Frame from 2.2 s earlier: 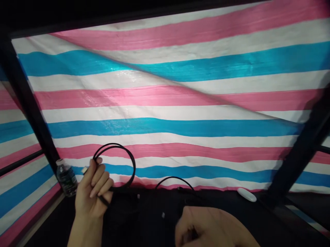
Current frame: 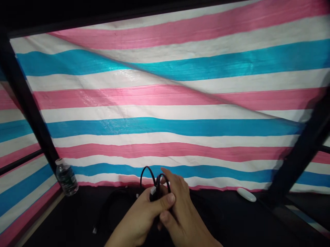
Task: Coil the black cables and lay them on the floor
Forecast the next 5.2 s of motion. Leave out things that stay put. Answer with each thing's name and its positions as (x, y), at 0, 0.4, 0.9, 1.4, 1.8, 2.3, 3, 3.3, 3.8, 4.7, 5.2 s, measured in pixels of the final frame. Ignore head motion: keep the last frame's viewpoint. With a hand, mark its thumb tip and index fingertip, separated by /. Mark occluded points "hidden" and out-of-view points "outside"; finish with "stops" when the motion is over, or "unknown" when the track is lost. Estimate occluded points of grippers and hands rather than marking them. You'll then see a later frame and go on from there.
black cable: (156, 187) (134, 177) (124, 182) (150, 187) (153, 184) (155, 185) (150, 185) (156, 180) (153, 185) (158, 183) (157, 194)
left hand: (175, 194)/(173, 196) (132, 169)/(135, 174) (126, 168)/(129, 173) (153, 171)/(154, 180) (161, 174)/(166, 178) (157, 175)/(157, 176) (159, 181)/(158, 177) (143, 181)/(133, 164) (149, 178)/(147, 181) (152, 173)/(149, 179) (161, 191)/(161, 197)
right hand: (158, 211)/(162, 170) (145, 210)/(146, 201) (177, 200)/(179, 205) (167, 175)/(164, 181) (161, 186)/(153, 179) (152, 194)/(150, 175) (151, 200)/(146, 183) (165, 182)/(162, 180) (164, 183)/(160, 179) (164, 173)/(163, 178) (160, 194)/(156, 180)

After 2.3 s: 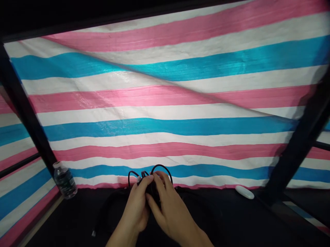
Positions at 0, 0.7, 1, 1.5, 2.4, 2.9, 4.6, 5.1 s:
black cable: (152, 185) (147, 186) (153, 180) (151, 186) (155, 183) (154, 195) (117, 204) (115, 207)
left hand: (155, 176)/(155, 176) (156, 182)/(155, 178) (140, 182)/(131, 165) (147, 178)/(145, 182) (149, 173)/(146, 180) (158, 191)/(158, 197) (113, 180)/(113, 185) (113, 188)/(111, 192)
right hand: (150, 195)/(148, 176) (149, 201)/(144, 184) (162, 182)/(159, 181) (161, 183)/(157, 180) (161, 173)/(161, 179) (158, 194)/(153, 180) (124, 204)/(126, 189) (128, 206)/(129, 191)

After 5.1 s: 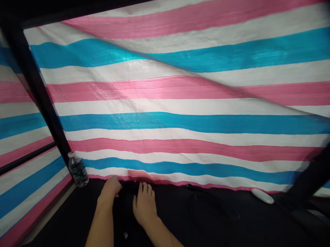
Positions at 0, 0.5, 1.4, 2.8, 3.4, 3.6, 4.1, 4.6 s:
black cable: (125, 198) (127, 200) (129, 201) (136, 205) stops
black cable: (211, 209) (211, 209) (211, 209) (184, 194) (184, 158) (181, 162) (169, 177) (162, 149)
left hand: (123, 180)/(122, 183) (127, 184)/(124, 181) (128, 182)/(125, 182) (175, 178)/(181, 183) (137, 161)/(140, 172) (134, 173)/(130, 180) (138, 175)/(134, 183) (73, 165)/(60, 187)
right hand: (138, 199)/(139, 184) (139, 208)/(142, 193) unknown

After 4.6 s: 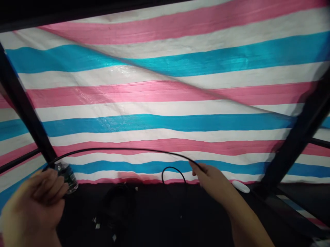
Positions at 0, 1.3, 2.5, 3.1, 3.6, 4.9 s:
black cable: (144, 150) (163, 186) (163, 171) (160, 149) (162, 137) (156, 162)
left hand: (53, 171)/(40, 195) (122, 199)/(118, 207) unknown
right hand: (188, 163)/(194, 177) (186, 186)/(200, 199) (242, 162)/(256, 169) (234, 157)/(243, 165) (227, 153)/(238, 163) (222, 157)/(237, 168)

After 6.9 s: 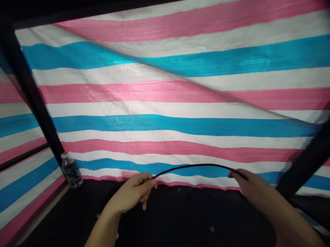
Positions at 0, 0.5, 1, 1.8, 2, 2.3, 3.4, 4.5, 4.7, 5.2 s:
black cable: (196, 165) (176, 181) (166, 151) (177, 172) (183, 170) (176, 174) (178, 166) (167, 172) (167, 170) (169, 181)
left hand: (159, 179)/(155, 187) (166, 179)/(166, 188) (138, 161)/(135, 172) (175, 236)/(177, 232) (161, 200)/(168, 202) (162, 181)/(164, 183) (152, 167)/(148, 156) (158, 168)/(151, 176) (158, 167)/(154, 175) (163, 175)/(154, 184)
right hand: (224, 174)/(227, 179) (181, 181)/(184, 190) (192, 166)/(184, 167) (200, 160)/(194, 159) (208, 157)/(201, 157) (195, 159)/(185, 164) unknown

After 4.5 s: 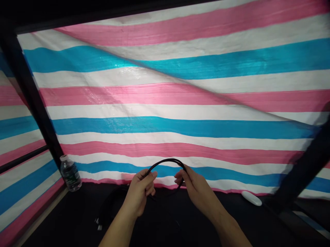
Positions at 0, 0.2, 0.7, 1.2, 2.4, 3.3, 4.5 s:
black cable: (168, 175) (167, 173) (169, 184) (176, 175) (165, 176) (140, 164) (161, 184)
left hand: (158, 171)/(151, 179) (158, 170)/(154, 178) (163, 178)/(154, 187) (166, 182)/(163, 188) (154, 170)/(147, 187) (133, 162)/(126, 181) (149, 165)/(161, 178)
right hand: (180, 168)/(175, 172) (182, 167)/(175, 164) (171, 178)/(170, 174) (193, 166)/(200, 179) (172, 177)/(172, 166) outside/(144, 212) (177, 175)/(174, 178)

